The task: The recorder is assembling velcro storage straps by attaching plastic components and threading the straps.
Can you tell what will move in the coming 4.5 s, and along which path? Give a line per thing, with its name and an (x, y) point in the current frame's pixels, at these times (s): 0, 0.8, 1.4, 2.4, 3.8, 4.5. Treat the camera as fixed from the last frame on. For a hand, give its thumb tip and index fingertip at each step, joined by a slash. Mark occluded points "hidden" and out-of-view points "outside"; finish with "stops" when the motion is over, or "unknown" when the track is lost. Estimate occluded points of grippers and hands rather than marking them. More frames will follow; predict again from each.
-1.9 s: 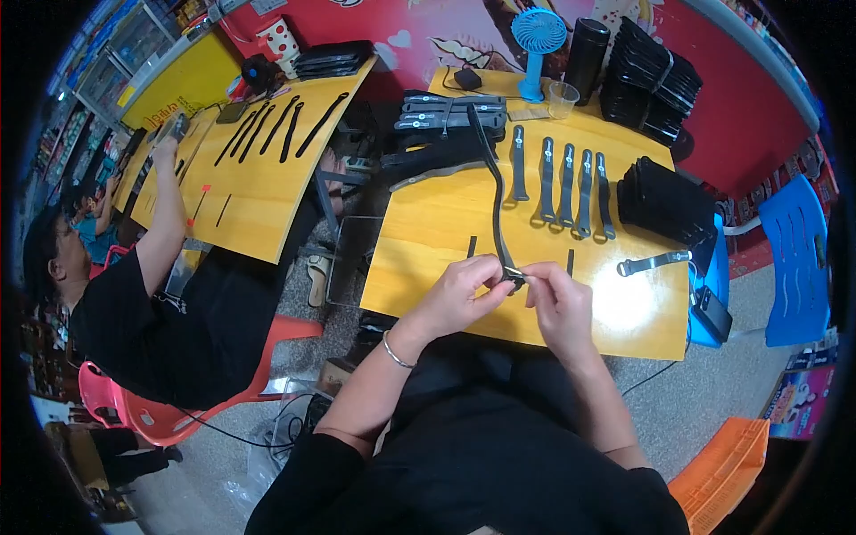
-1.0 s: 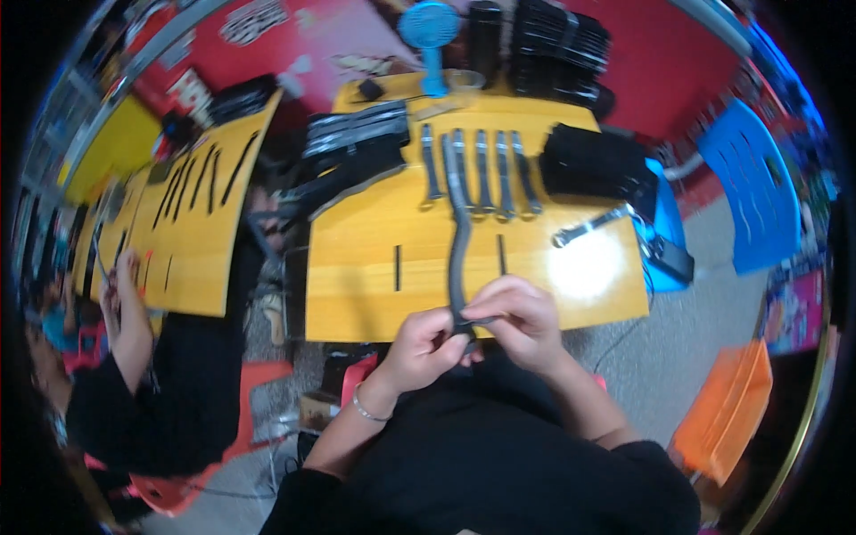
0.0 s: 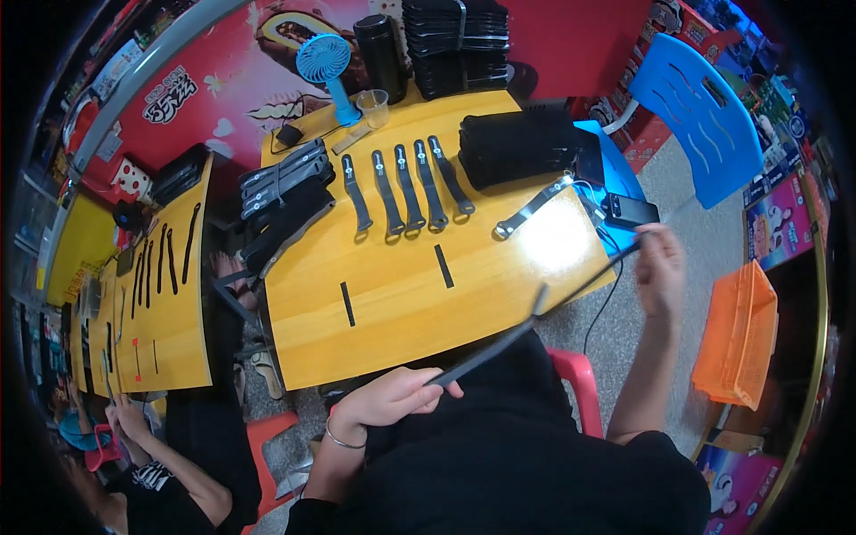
gray velcro strap bunch: (498, 348) (338, 272) (299, 311) (296, 348) (284, 292) (300, 359)
gray velcro strap with ring: (588, 282) (563, 225) (548, 234) stops
thin wooden pick: hidden hidden hidden (391, 332) hidden (375, 317)
left hand: (445, 381)/(459, 387) (353, 314)/(382, 305) (371, 326)/(368, 294) (375, 331)/(362, 308) (368, 305)/(364, 297) (363, 312)/(361, 301)
right hand: (649, 233)/(644, 227) (543, 246)/(545, 239) (443, 325)/(417, 295) (414, 337)/(385, 310) (398, 320)/(375, 303) (385, 315)/(374, 297)

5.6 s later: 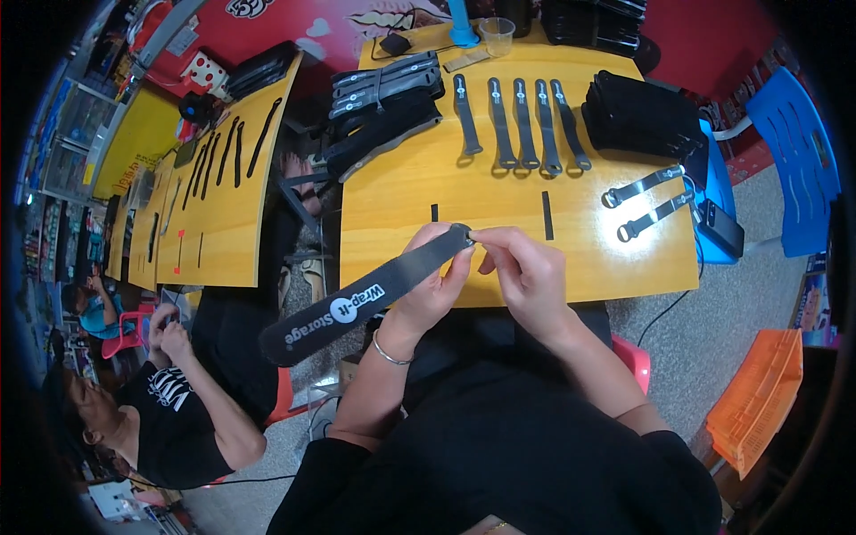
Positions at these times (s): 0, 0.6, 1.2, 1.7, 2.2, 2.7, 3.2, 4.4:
gray velcro strap bunch: (385, 284) (391, 206) (426, 232) (414, 228) (410, 238) (469, 213) (549, 260) (419, 246)
gray velcro strap with ring: hidden hidden hidden hidden hidden hidden (576, 290) (780, 119)
thin wooden pick: hidden (497, 260) hidden hidden (511, 295) hidden hidden hidden
left hand: (472, 245)/(469, 234) (468, 269)/(475, 270) (481, 302)/(489, 302) (477, 290)/(494, 284) (484, 315)/(489, 312) (502, 301)/(509, 301) (510, 320)/(510, 323) (444, 257)/(451, 274)
right hand: (495, 247)/(483, 232) (483, 277)/(481, 259) (510, 270)/(507, 245) (486, 305)/(475, 282) (499, 304)/(492, 293) (509, 306)/(502, 299) (624, 234)/(627, 240) (787, 113)/(780, 95)

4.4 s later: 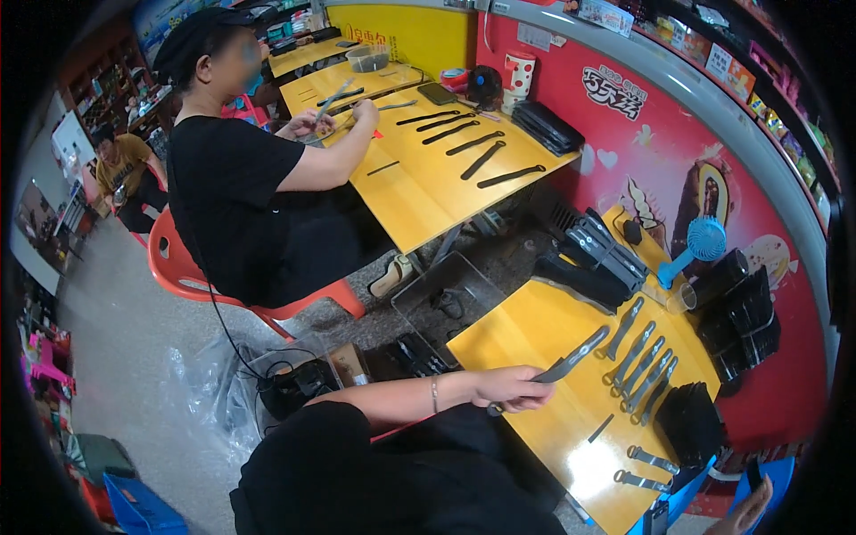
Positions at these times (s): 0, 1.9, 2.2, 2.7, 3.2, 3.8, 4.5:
gray velcro strap bunch: (551, 373) (521, 295) (536, 313) (529, 329) (536, 335) (547, 339) (572, 358)
gray velcro strap with ring: (754, 473) (548, 303) stops
left hand: (557, 394)/(547, 405) (532, 301)/(537, 316) (549, 323)/(554, 339) (540, 335)/(546, 348) (545, 344)/(550, 356) (556, 349)/(561, 357) (568, 352)/(587, 365)
right hand: (762, 476)/(768, 466) (619, 368)/(620, 352) outside unknown

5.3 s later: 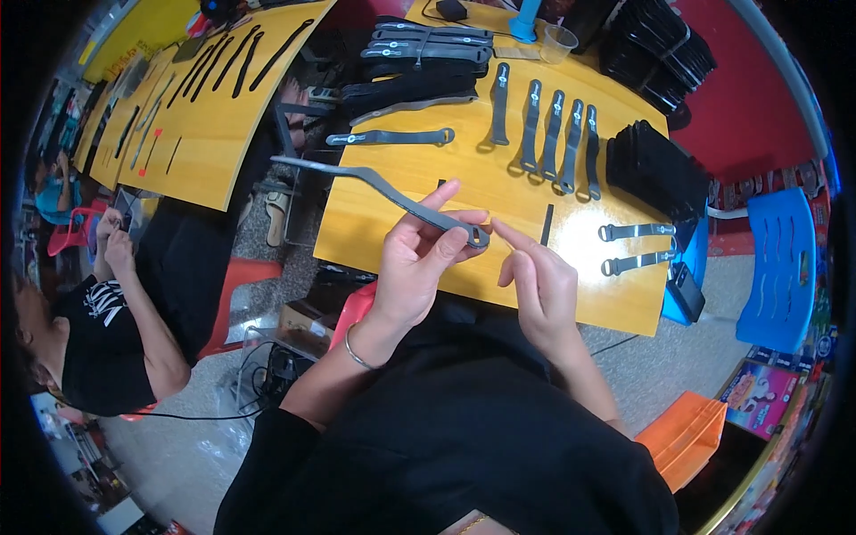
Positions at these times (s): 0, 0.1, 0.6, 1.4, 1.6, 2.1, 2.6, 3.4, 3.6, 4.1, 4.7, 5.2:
gray velcro strap bunch: (388, 191) (385, 190) (380, 193) (380, 247) (381, 242) (392, 261) (402, 270) (393, 178) (423, 143) (474, 141) (479, 146) (477, 131)
left hand: (463, 225)/(459, 180) (463, 225)/(457, 178) (475, 231)/(464, 182) (471, 233)/(473, 207) (467, 228)/(469, 201) (473, 226)/(478, 199) (474, 225)/(477, 191) (489, 228)/(465, 193) (483, 229)/(468, 214) (487, 231)/(477, 226) (484, 232)/(474, 230) (500, 246)/(492, 256)
right hand: (513, 255)/(501, 226) (517, 253)/(505, 217) (503, 259)/(494, 223) (499, 252)/(497, 219) (497, 250)/(494, 218) (501, 251)/(491, 224) (491, 250)/(490, 220) (491, 240)/(484, 227) (494, 240)/(483, 232) (500, 237)/(488, 226) (506, 238)/(497, 228) (501, 254)/(513, 244)

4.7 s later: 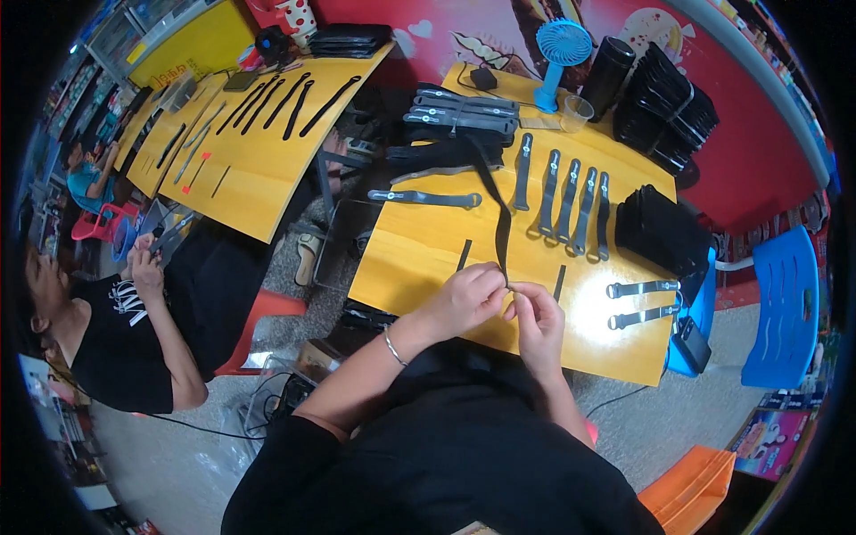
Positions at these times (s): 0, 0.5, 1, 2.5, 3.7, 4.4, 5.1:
gray velcro strap bunch: (503, 211) (502, 198) (521, 196) (521, 226) (538, 246) (525, 320) (480, 245)
gray velcro strap with ring: hidden hidden hidden hidden hidden (617, 295) (689, 335)
left hand: (502, 286)/(494, 284) (515, 298)/(508, 306) (519, 307)/(504, 311) (540, 325)/(528, 304) (514, 299)/(535, 288) (495, 336)/(500, 343) (460, 273)/(475, 279)
right hand: (522, 293)/(514, 283) (515, 305)/(526, 297) (554, 288)/(558, 288) (522, 309)/(529, 294) (505, 329)/(515, 304) (661, 264)/(661, 266) (673, 366)/(679, 360)

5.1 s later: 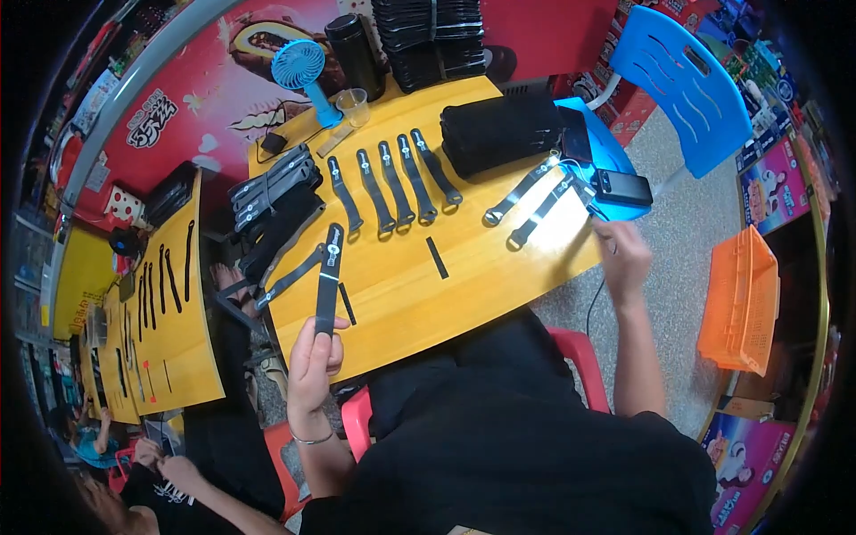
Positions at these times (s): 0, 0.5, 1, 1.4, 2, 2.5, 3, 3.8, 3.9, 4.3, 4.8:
gray velcro strap bunch: (326, 297) (294, 310) (280, 320) (281, 319) (253, 333) (255, 323) (266, 313) (397, 320) (394, 316) (376, 279) (385, 269)
gray velcro strap with ring: (586, 201) (559, 245) (539, 249) stops
left hand: (328, 330)/(347, 323) (299, 335)/(317, 327) (289, 345)/(306, 336) (287, 342)/(305, 334) (263, 354)/(278, 345) (264, 342)/(281, 334) (276, 335)/(293, 327) (373, 336)/(378, 331) (366, 331)/(368, 324) (332, 289)/(333, 282) (344, 289)/(342, 281)
right hand: (606, 232)/(605, 224) (547, 262)/(550, 248) (518, 179)/(511, 173) (493, 192)/(481, 186) (452, 231)/(444, 226) (520, 160)/(509, 146) (509, 187)/(496, 177) (433, 310)/(431, 296) (435, 297)/(431, 292) (439, 250)/(432, 247) (445, 236)/(449, 231)

